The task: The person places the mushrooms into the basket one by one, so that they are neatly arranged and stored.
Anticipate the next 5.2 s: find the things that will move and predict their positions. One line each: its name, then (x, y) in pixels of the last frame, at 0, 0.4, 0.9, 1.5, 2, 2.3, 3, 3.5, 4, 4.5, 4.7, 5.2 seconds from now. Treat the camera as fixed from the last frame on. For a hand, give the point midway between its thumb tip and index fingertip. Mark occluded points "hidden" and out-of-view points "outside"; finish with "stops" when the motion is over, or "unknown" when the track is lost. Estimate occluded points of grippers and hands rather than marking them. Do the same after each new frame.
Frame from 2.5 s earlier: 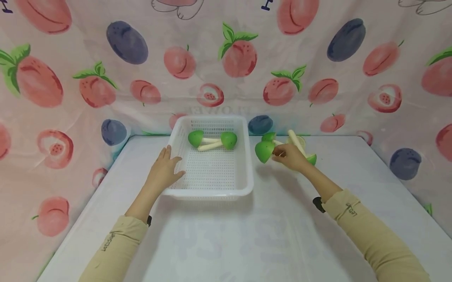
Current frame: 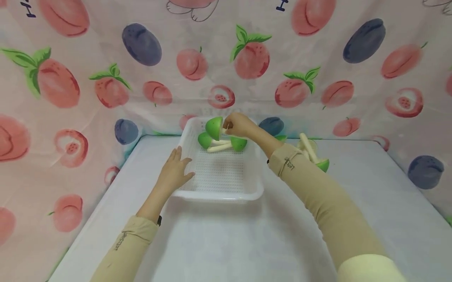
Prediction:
green-capped toy mushroom: (223, 129) (212, 129) (207, 136) (205, 147) (206, 152) (207, 154) stops
right hand: (226, 132) (216, 130) (209, 137) (207, 148) (207, 152) (209, 154) (209, 154) (208, 150) (209, 144) (213, 137) (215, 136) (221, 136)

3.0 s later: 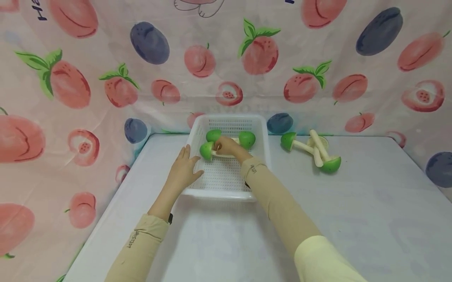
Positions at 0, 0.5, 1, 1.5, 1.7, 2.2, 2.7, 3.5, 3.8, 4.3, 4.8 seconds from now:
right hand: (217, 152) (216, 148) (217, 142) (221, 135) (223, 134) (229, 134) (242, 135) (289, 144) (308, 146) (334, 150) (340, 151)

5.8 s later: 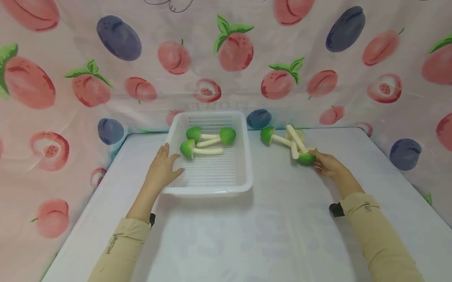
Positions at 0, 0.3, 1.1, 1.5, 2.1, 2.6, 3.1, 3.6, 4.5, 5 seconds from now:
green-capped toy mushroom: (300, 146) (301, 146) (309, 141) (296, 141) (269, 141) (250, 142) (235, 141) (225, 146) (214, 150) (215, 150)
right hand: (312, 153) (313, 152) (321, 144) (308, 139) (287, 138) (264, 139) (247, 139) (235, 142) (223, 144) (224, 144)

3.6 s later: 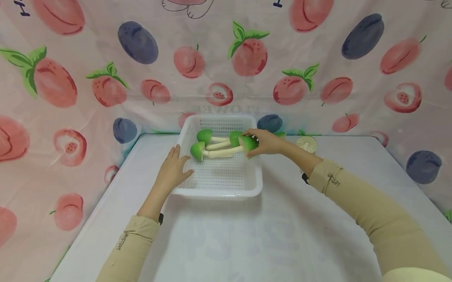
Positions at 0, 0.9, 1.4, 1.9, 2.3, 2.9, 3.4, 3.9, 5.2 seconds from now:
green-capped toy mushroom: (237, 150) (226, 153) (226, 153) (227, 154) (227, 155) stops
right hand: (245, 146) (233, 147) (234, 147) (236, 149) (237, 151) (235, 150) (233, 148) (234, 144) (255, 139)

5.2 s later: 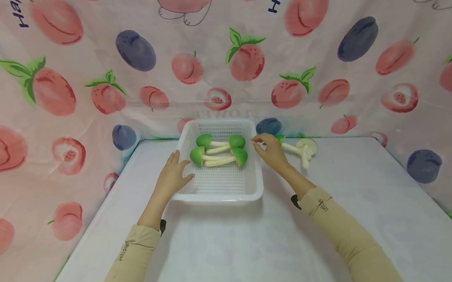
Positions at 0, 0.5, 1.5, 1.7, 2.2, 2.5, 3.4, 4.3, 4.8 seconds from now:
green-capped toy mushroom: (305, 152) (305, 152) (305, 152) (305, 152) (305, 151) (304, 151) hidden (284, 143) (270, 145)
right hand: (254, 142) (272, 143) (307, 148) (308, 150) stops

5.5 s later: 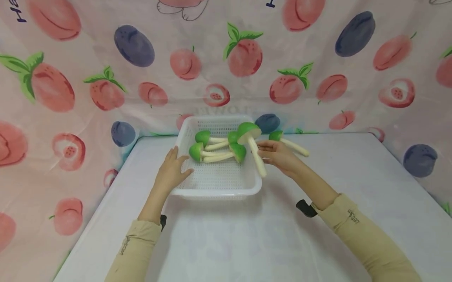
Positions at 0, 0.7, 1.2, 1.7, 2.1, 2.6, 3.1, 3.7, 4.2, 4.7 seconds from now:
green-capped toy mushroom: (252, 143) (234, 147) (224, 152) (215, 157) (211, 163) (204, 165) stops
right hand: (257, 148) (239, 151) (228, 155) (223, 160) (218, 164) (213, 165) (212, 165) (214, 166) (213, 159) (212, 159)

